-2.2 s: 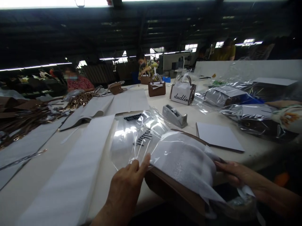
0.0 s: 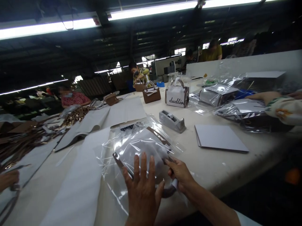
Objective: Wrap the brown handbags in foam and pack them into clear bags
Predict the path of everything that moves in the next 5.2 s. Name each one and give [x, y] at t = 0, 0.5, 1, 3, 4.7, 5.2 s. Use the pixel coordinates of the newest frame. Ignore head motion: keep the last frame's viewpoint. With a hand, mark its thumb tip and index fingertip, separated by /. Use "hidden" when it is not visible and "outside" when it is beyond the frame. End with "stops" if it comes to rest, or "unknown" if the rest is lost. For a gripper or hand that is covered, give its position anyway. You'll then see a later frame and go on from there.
brown handbag wrapped in white foam: [142, 160] [132, 150] [134, 156] stops
clear plastic bag with black logo: [137, 160] [125, 150] [127, 158] stops
stack of white cardboard sheets: [220, 137] [220, 137] [213, 133] [230, 160] [243, 214] [220, 178]
left hand: [156, 179]/[153, 161] [152, 167]/[150, 154] [201, 178]/[203, 171] [205, 139]/[212, 141] [186, 169]/[202, 176] [164, 162]/[178, 151]

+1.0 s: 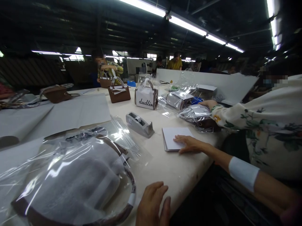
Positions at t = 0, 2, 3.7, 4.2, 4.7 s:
stack of white cardboard sheets: [177, 138] [192, 170] outside [184, 192] [173, 168]
left hand: [167, 199]/[169, 189] [171, 152]/[178, 151] [150, 194]/[168, 196] [115, 204]/[141, 173] [155, 164]/[135, 162]
right hand: [180, 154]/[174, 141] [205, 141]/[193, 146] unknown

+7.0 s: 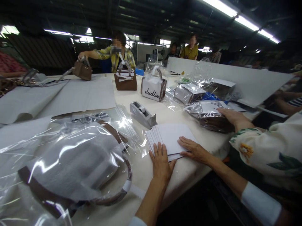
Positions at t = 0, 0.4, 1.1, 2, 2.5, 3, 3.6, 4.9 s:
brown handbag wrapped in white foam: [75, 166] [75, 166] [75, 166] [75, 166] [75, 166] [75, 166] [76, 153] [75, 153]
clear plastic bag with black logo: [68, 168] [68, 168] [77, 163] [76, 162] [73, 161] [64, 165] [71, 150] [74, 152]
white cardboard sheet: hidden [173, 135] [138, 145] [59, 169] [66, 165] [66, 165] [56, 154] [46, 154]
white cardboard sheet with tan back: hidden hidden [181, 145] [181, 145] [181, 145] [178, 136] [174, 215] [78, 206]
left hand: [174, 159]/[164, 146] [167, 147]/[166, 142] outside outside [72, 203]/[77, 187] [76, 206]/[76, 186] [86, 193]/[88, 187] [74, 196]/[76, 191]
right hand: [182, 154]/[177, 142] [187, 148]/[182, 144] unknown

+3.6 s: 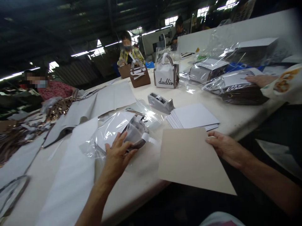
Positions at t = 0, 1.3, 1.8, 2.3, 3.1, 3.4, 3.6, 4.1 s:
brown handbag wrapped in white foam: [120, 133] [119, 132] [117, 135] [116, 132] [130, 135] [136, 136] [144, 149] [146, 151]
clear plastic bag with black logo: [116, 134] [117, 136] [118, 139] [120, 135] [135, 122] [144, 123] [148, 134] [151, 138]
white cardboard sheet: [113, 129] [109, 128] [104, 126] [117, 128] [144, 132] [157, 134] hidden hidden
white cardboard sheet with tan back: [193, 158] [131, 158] hidden hidden hidden hidden hidden hidden
left hand: [133, 150]/[133, 148] [128, 150]/[128, 149] [112, 142]/[114, 136] [101, 120]/[101, 126] [19, 64]/[33, 82] [57, 74]/[64, 86] [81, 89]/[86, 98] [71, 103]/[84, 106]
right hand: [206, 140]/[205, 137] [142, 144]/[144, 149] unknown

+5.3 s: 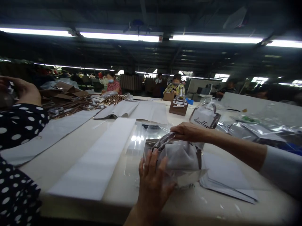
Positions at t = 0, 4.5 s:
brown handbag wrapped in white foam: [177, 160] [212, 130]
clear plastic bag with black logo: [177, 160] [212, 129]
left hand: [168, 178]/[162, 162] [117, 154]/[115, 150]
right hand: [171, 138]/[178, 138] [175, 118]/[175, 117]

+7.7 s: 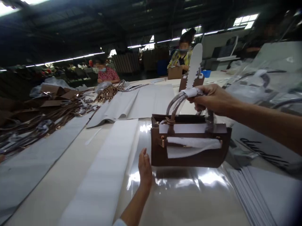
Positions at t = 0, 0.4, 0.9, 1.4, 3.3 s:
brown handbag with wrapped handles: [190, 141] outside outside outside hidden
right hand: [187, 100]/[188, 101] [199, 162]/[198, 160] unknown

